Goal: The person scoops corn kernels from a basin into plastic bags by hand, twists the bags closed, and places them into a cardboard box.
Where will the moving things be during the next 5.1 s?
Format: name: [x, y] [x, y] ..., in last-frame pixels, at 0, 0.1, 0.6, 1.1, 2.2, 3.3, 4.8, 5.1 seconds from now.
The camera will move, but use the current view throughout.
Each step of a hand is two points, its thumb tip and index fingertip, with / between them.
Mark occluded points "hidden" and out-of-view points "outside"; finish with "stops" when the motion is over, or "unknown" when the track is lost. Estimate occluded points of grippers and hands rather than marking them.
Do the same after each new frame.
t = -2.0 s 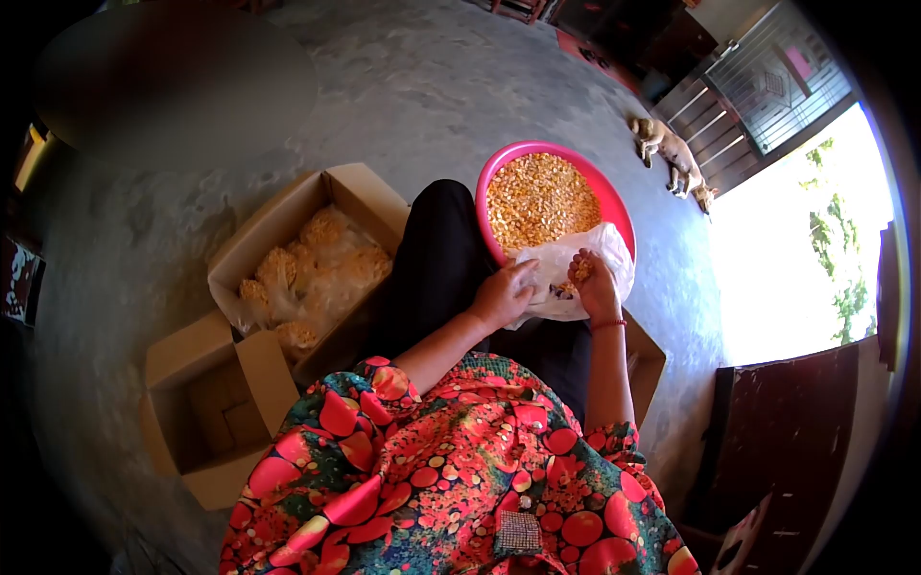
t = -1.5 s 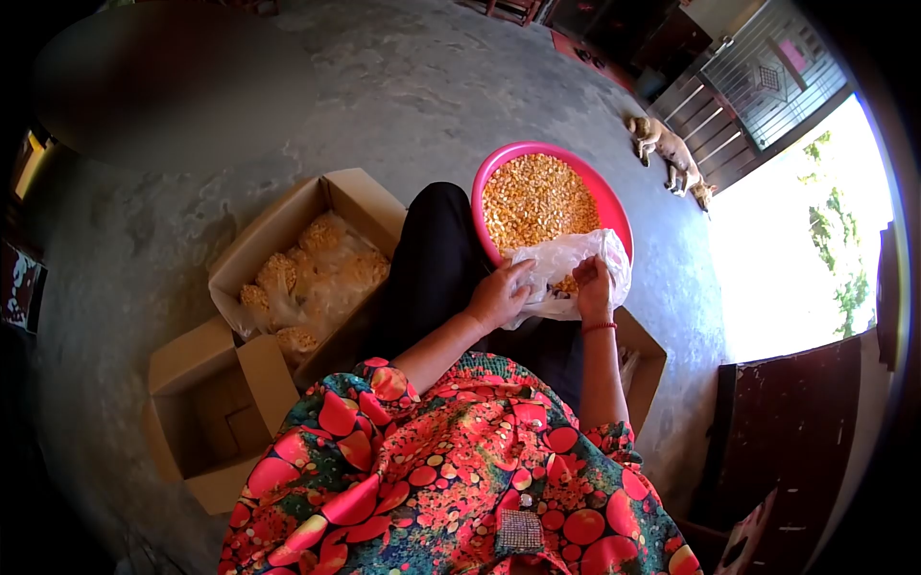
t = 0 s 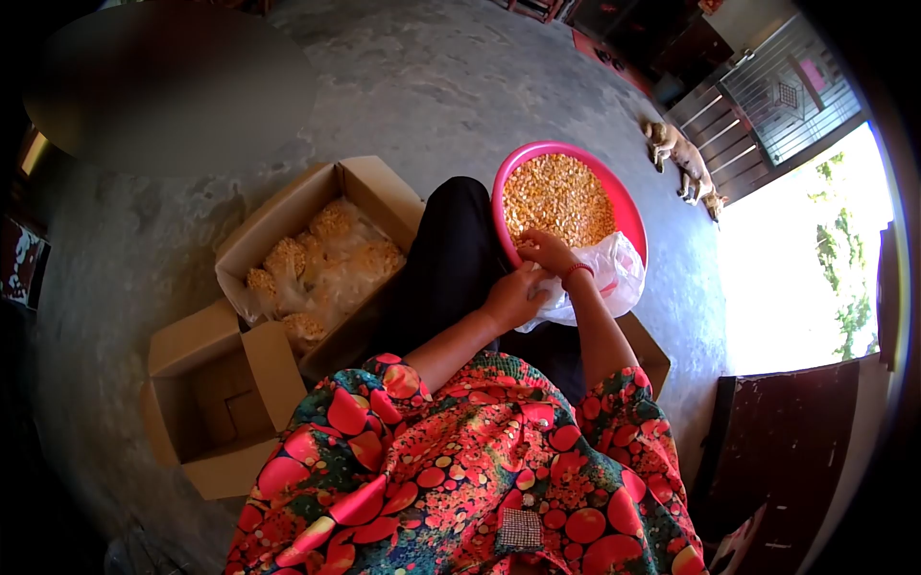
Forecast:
white plastic bag: [604, 280] [605, 279] [605, 277] [578, 283] [580, 282] [604, 277] [579, 283] [601, 282]
right hand: [519, 250]/[519, 239] [519, 252]/[520, 243] [521, 243]/[519, 241] [587, 227]/[574, 229] [602, 236]/[596, 245] [524, 233]/[519, 227] [615, 256]/[606, 263] [565, 225]/[556, 227]

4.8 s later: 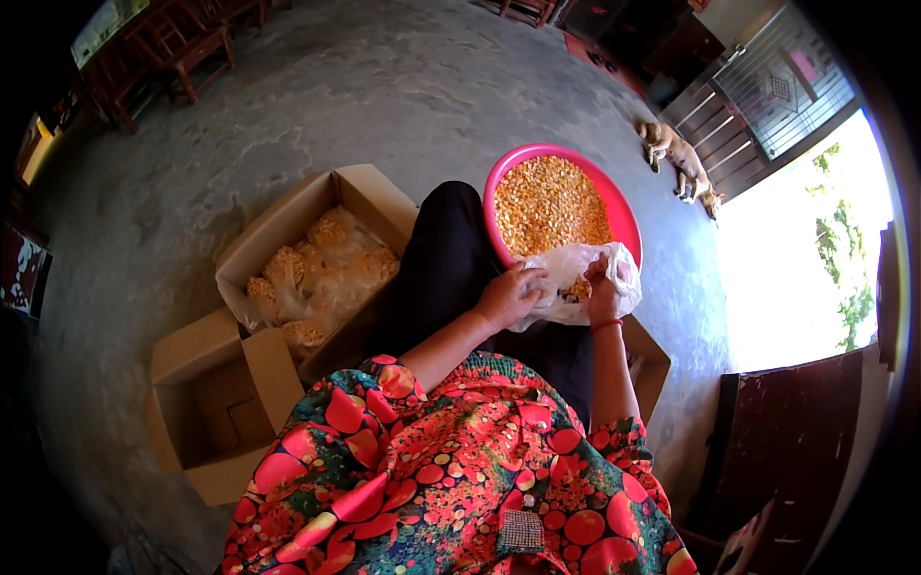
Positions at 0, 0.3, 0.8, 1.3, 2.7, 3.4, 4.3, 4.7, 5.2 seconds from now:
white plastic bag: [571, 282] [593, 280] [597, 279] [597, 277] [584, 266] [585, 280] [583, 279] [578, 268] [610, 254]
left hand: [540, 292]/[545, 274] [540, 293]/[545, 276] [538, 293]/[544, 273] [539, 294]/[545, 275] [537, 293]/[545, 275] [539, 293]/[545, 275] [538, 292]/[547, 274] [543, 249]/[553, 227] [569, 224]/[581, 179]
right hand: [607, 254]/[599, 262] [556, 225]/[548, 227] [505, 245]/[503, 236] [512, 241]/[509, 245] [617, 362]/[613, 332] outside [641, 268]/[659, 227] [628, 268]/[624, 267] [675, 261]/[672, 239]

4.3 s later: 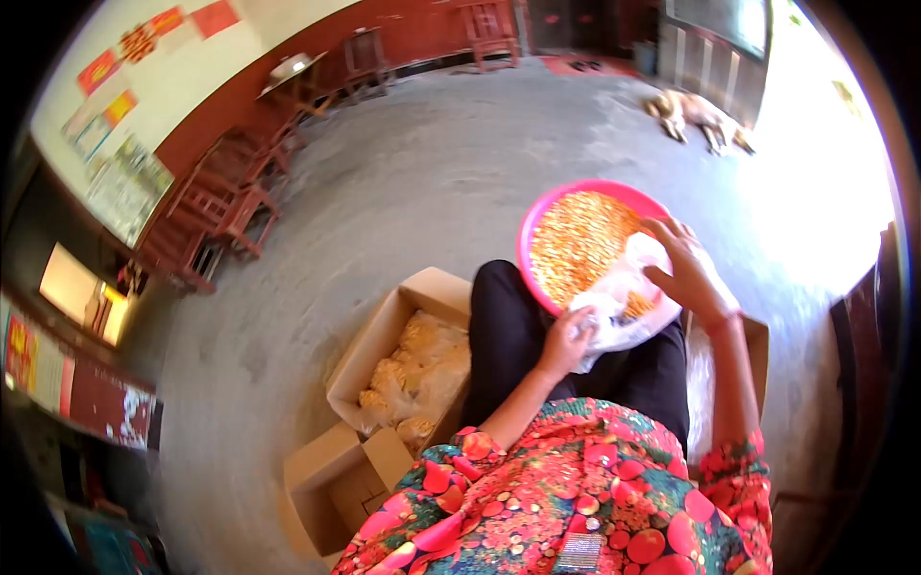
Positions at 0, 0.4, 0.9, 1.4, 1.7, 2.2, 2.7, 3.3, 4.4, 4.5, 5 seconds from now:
white plastic bag: [626, 299] [618, 291] [627, 269] [628, 300] [628, 295] [617, 304] stops
left hand: [590, 328]/[592, 310] [576, 290]/[577, 266] [581, 261]/[571, 217] [599, 345]/[613, 312] [597, 346]/[608, 315] [575, 336]/[581, 303] [565, 310]/[567, 280] [591, 326]/[595, 317] [597, 338]/[598, 334] [596, 336]/[597, 333] [611, 345]/[609, 337]
right hand: [652, 271]/[649, 224] [667, 266]/[664, 267] [689, 242]/[679, 222] [637, 305]/[629, 295] [620, 322]/[618, 314] [618, 324]/[616, 312] [614, 327]/[612, 316] [614, 326]/[613, 320] [613, 328]/[613, 326] [613, 326]/[614, 326] [613, 330]/[612, 316]

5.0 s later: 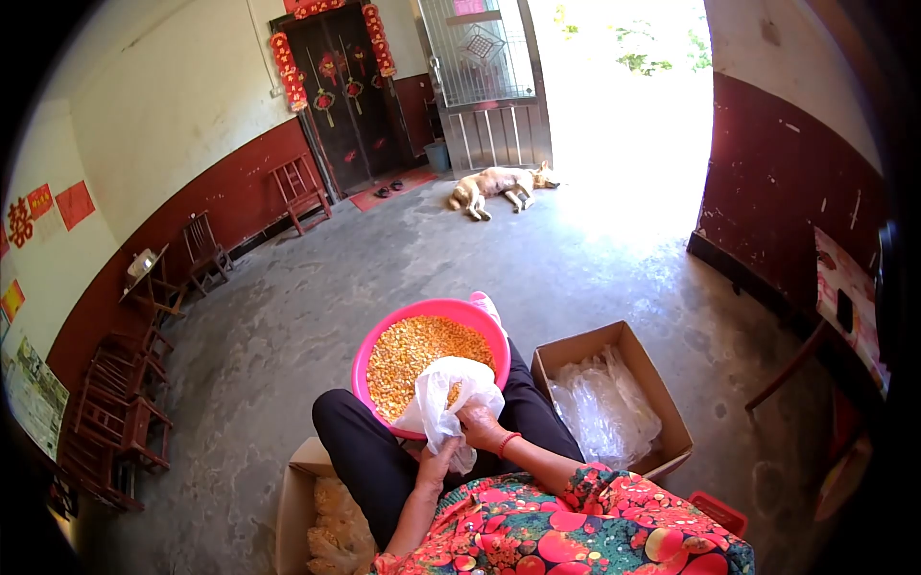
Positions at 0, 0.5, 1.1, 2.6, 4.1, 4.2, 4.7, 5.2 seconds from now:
white plastic bag: [449, 401] [445, 400] [451, 389] [445, 362] [444, 361] [444, 356] [447, 365] [438, 369]
left hand: [456, 438]/[455, 431] [434, 433]/[435, 428] [424, 412]/[417, 398] [405, 371]/[418, 377] [403, 381]/[403, 382] [407, 386]/[404, 386] [421, 394]/[413, 386] [417, 394]/[413, 389]
right hand: [456, 424]/[449, 414] [452, 416]/[451, 417] [482, 380]/[477, 349] [486, 319]/[486, 319] [436, 398]/[439, 410] [428, 379]/[433, 391] [454, 339]/[450, 341] [457, 359]/[449, 355]

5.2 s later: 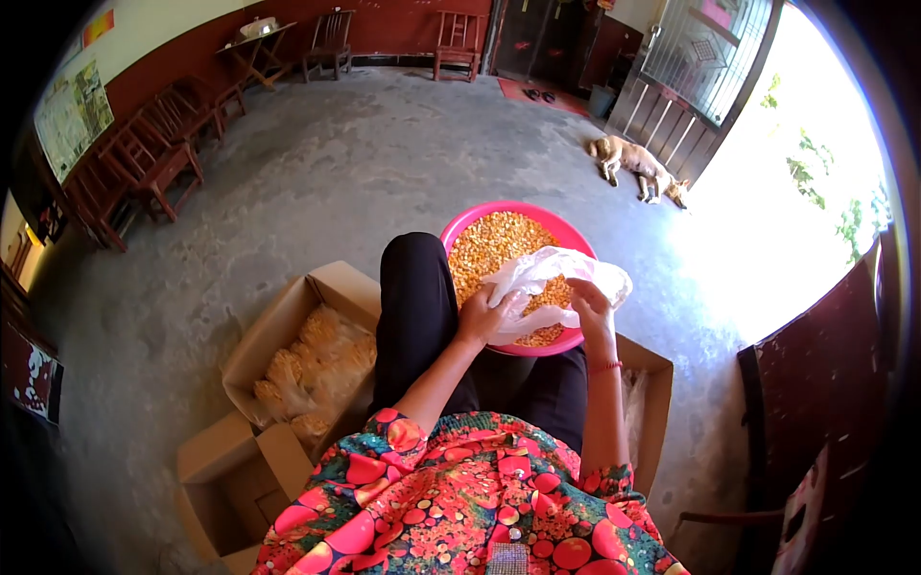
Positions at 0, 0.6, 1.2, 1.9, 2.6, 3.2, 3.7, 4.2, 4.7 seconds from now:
white plastic bag: [551, 289] [533, 297] [559, 304] [563, 330] [536, 322] [524, 317] [515, 323] [559, 305] [509, 349]
left hand: [514, 297]/[508, 288] [490, 305]/[489, 299] [538, 350]/[559, 307] [556, 379]/[579, 359] [528, 329]/[536, 289] [522, 309]/[522, 284] [528, 329]/[534, 308] [532, 334]/[537, 313] [505, 331]/[512, 296]
right hand: [577, 294]/[572, 284] [558, 320]/[552, 316] [536, 365]/[537, 356] [556, 427]/[558, 409] [556, 340]/[558, 330] [545, 342]/[562, 302] [515, 319]/[527, 290] [524, 321]/[534, 301] [513, 332]/[515, 315]

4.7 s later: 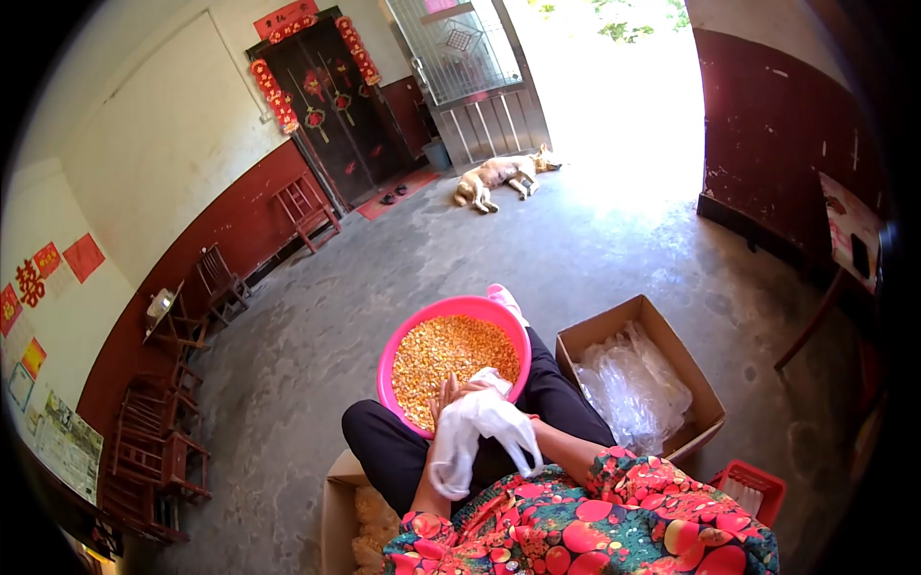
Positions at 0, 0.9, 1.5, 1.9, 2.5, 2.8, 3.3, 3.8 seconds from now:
white plastic bag: [478, 427] [452, 408] [502, 410] [478, 415] [449, 390] [367, 376] [307, 458] [364, 493]
left hand: [471, 415]/[452, 389] [462, 400]/[457, 386] [486, 405]/[478, 391] [500, 414]/[492, 384] [456, 386]/[460, 376] [338, 357]/[356, 350] [281, 438]/[295, 442] [359, 492]/[355, 489]
right hand: [461, 418]/[454, 405] [450, 417]/[439, 377] [531, 409]/[533, 406] [515, 419]/[502, 432] [532, 393]/[510, 413] [537, 396]/[522, 410] [525, 409]/[518, 416] [519, 423]/[514, 426]

